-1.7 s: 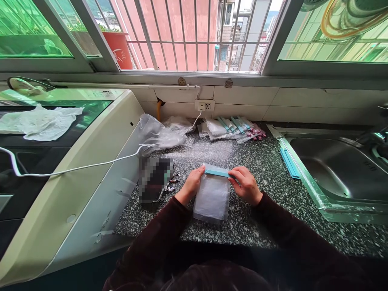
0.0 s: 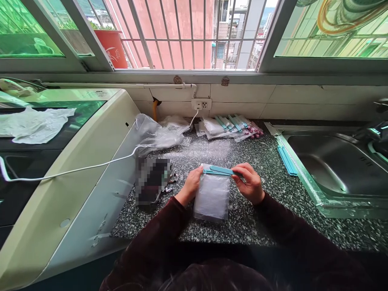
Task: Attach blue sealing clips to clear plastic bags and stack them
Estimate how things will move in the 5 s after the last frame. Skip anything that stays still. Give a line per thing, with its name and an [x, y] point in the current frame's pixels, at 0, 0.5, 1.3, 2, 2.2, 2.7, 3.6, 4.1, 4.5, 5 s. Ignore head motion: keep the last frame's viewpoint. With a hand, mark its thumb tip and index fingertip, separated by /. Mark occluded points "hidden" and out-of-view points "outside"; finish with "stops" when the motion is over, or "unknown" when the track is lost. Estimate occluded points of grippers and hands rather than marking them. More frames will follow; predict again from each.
blue sealing clip: [219, 171] [225, 170] [240, 168] [240, 164] [239, 163] [236, 164] [240, 171] [246, 168] [242, 166] [239, 173]
small folded clear plastic bag: [212, 194] [212, 193] [210, 190] [206, 187] [205, 187] [203, 186] [204, 188] [206, 188] [212, 189] [214, 191]
left hand: [205, 166]/[209, 173] [204, 166]/[209, 172] [199, 163]/[203, 169] [193, 161]/[197, 167] [192, 161]/[195, 165] [191, 160]/[194, 164] [196, 161]/[198, 165] [206, 171]/[206, 169] [207, 173]/[209, 169] [211, 174]/[211, 173]
right hand: [233, 174]/[230, 171] [240, 173]/[237, 169] [251, 168]/[250, 165] [256, 165]/[258, 161] [257, 165]/[257, 160] [253, 166]/[254, 161] [237, 174]/[237, 170] [241, 168]/[243, 166] [239, 168]/[239, 165] [234, 175]/[235, 171]

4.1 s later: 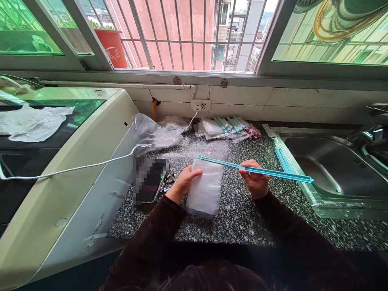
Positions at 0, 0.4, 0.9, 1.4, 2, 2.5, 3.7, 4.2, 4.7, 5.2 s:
blue sealing clip: [244, 168] [240, 167] [237, 173] [232, 175] [229, 175] [230, 177] [211, 178] [211, 175] [212, 174] [217, 177]
small folded clear plastic bag: [205, 188] [210, 189] [212, 191] [209, 191] [210, 188] [211, 190] [215, 195] [214, 195] [211, 196] [212, 200]
left hand: [204, 171]/[205, 170] [206, 173]/[208, 170] [209, 174]/[210, 173] [205, 168]/[206, 173] [204, 169]/[206, 173] [206, 172]/[206, 178] [212, 177]/[210, 179] [211, 179]/[212, 178] [207, 172]/[205, 176] [208, 172]/[205, 179]
right hand: [240, 169]/[241, 167] [237, 169]/[237, 165] [232, 175]/[233, 171] [228, 177]/[228, 173] [231, 177]/[231, 172] [228, 181]/[227, 175] [227, 182]/[225, 179] [227, 181]/[224, 178] [226, 181]/[227, 170] [222, 182]/[225, 183]

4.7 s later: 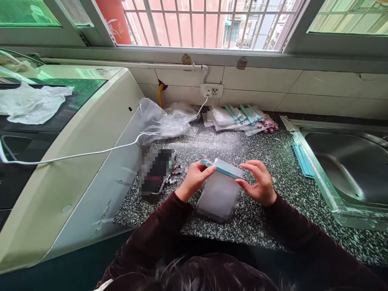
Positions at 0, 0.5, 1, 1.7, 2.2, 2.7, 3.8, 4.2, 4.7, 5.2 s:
blue sealing clip: [222, 170] [227, 173] [227, 169] [232, 164] [216, 159] [216, 159] [223, 161] [238, 141] [250, 113] [257, 115]
small folded clear plastic bag: [220, 193] [220, 197] [222, 193] [228, 187] [220, 180] [220, 179] [223, 185] [233, 156] [237, 119] [239, 115]
left hand: [218, 167]/[214, 171] [219, 167]/[213, 174] [219, 167]/[216, 172] [226, 181]/[224, 182] [210, 159]/[212, 159] [210, 160]/[212, 158] [222, 168]/[222, 167] [227, 154]/[224, 154] [232, 134]/[228, 119] [235, 125]/[230, 115]
right hand: [237, 178]/[239, 166] [232, 178]/[235, 180] [236, 175]/[238, 178] [243, 170]/[243, 173] [229, 179]/[229, 180] [230, 179]/[232, 183] [239, 167]/[237, 164] [248, 149]/[248, 148] [250, 123]/[251, 125] [255, 116]/[258, 118]

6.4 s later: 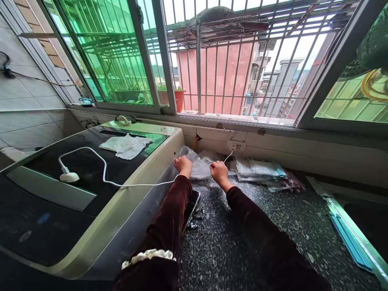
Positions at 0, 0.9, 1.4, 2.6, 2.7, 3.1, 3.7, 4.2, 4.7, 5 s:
crinkled clear plastic bag: [197, 166] [265, 230] outside [271, 272] [277, 277] [265, 272] [258, 273] [262, 272] [269, 240] [267, 248]
left hand: [186, 159]/[188, 158] [240, 200]/[233, 208] [252, 274]/[243, 281] outside outside outside outside [216, 268]/[228, 268] [212, 236]/[229, 243] outside
right hand: [211, 166]/[210, 168] outside outside [325, 240]/[324, 242] unknown

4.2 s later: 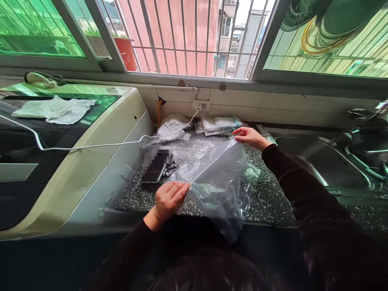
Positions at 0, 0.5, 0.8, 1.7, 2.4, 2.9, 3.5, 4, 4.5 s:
crinkled clear plastic bag: [217, 183] [215, 155] [218, 165] [223, 180] [230, 187] [225, 193] [223, 172] [219, 170] [219, 170]
left hand: [185, 189]/[193, 185] [174, 163]/[184, 159] [204, 218]/[211, 217] [232, 226]/[236, 222] [196, 191]/[202, 183] [204, 187]/[209, 187] [201, 179]/[199, 185] [199, 173]/[196, 162] [215, 187]/[216, 177]
right hand: [234, 138]/[232, 135] [262, 118]/[263, 114] [266, 153]/[264, 149] [243, 207]/[237, 206] [260, 203]/[253, 200] [253, 194]/[247, 191] [244, 184]/[245, 192] [243, 182]/[248, 189] [241, 189]/[241, 186]

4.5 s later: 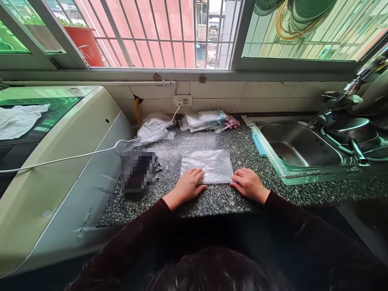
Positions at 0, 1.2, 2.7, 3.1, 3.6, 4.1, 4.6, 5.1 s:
crinkled clear plastic bag: [207, 167] [206, 172] [204, 167] [205, 167] [228, 167] [213, 179] [204, 180] [204, 181]
left hand: [205, 185]/[205, 174] [185, 178]/[185, 181] [214, 175]/[214, 166] [206, 171]/[209, 167] [199, 167]/[203, 165] [213, 164]/[216, 166] [203, 154]/[204, 161] [204, 159]/[203, 163]
right hand: [230, 183]/[231, 179] [230, 173]/[232, 178] [226, 173]/[229, 174] [224, 172]/[223, 173] [250, 160]/[247, 164] [209, 147]/[210, 149] [205, 151]/[211, 154] [219, 144]/[221, 146]

